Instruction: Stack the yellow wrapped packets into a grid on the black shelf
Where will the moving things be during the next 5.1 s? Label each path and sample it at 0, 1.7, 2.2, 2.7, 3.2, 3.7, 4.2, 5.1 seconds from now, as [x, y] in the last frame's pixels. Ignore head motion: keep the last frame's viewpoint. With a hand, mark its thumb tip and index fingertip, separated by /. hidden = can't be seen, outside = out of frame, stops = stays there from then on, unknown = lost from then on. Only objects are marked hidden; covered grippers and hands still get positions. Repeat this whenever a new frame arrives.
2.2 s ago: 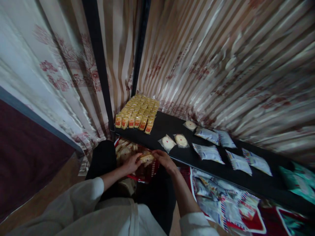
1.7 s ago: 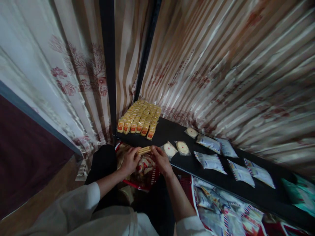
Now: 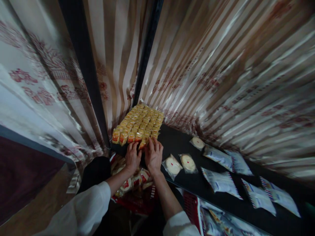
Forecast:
yellow wrapped packet: hidden hidden hidden hidden [147, 183] [138, 163] [135, 146] [136, 142]
left hand: [139, 150]/[139, 143] [148, 198]/[146, 198] [139, 197]/[143, 192] [136, 201]/[141, 189] [137, 194]/[143, 182] [130, 177]/[131, 169] [130, 155]/[129, 149] [133, 147]/[132, 142]

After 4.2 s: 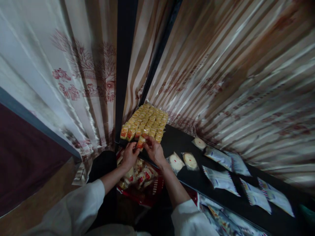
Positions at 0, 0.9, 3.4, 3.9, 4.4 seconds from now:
left hand: [137, 149]/[137, 144] [140, 143]/[139, 138] unknown
right hand: [145, 143]/[144, 139] [155, 146]/[154, 141] [146, 187]/[142, 187] unknown

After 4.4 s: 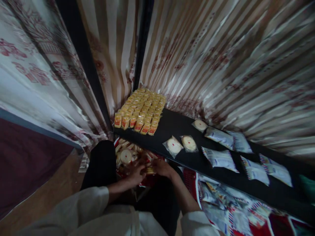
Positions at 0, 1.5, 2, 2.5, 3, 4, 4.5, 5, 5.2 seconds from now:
yellow wrapped packet: [150, 170] [132, 125] [133, 125] stops
left hand: [145, 174]/[148, 169] [129, 131]/[128, 126] [130, 129]/[129, 127] [130, 127]/[129, 127] [133, 127]/[131, 127] [131, 129]/[130, 127] [134, 127]/[131, 126] stops

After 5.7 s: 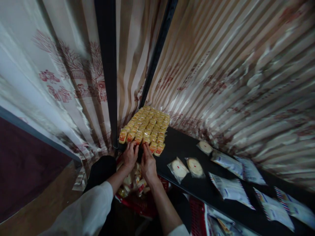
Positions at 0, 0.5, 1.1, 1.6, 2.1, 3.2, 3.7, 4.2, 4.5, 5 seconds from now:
left hand: [136, 146]/[137, 143] [140, 155]/[143, 152] [147, 158]/[151, 154] [148, 155]/[152, 149] [142, 189]/[147, 189] unknown
right hand: [143, 155]/[143, 144] [156, 164]/[154, 154] [158, 164]/[157, 153] [160, 162]/[159, 148] [159, 173]/[155, 167] unknown

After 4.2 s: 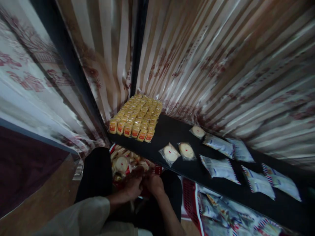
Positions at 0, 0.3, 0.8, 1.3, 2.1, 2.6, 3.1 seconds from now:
yellow wrapped packet: hidden [144, 178] [144, 179] [165, 161] [170, 111] [165, 108] [165, 109]
right hand: [146, 179]/[145, 180] [149, 171]/[147, 172] [149, 182]/[147, 171] [167, 167]/[163, 161] [169, 115]/[169, 112] [165, 113]/[165, 110] [166, 114]/[167, 111]

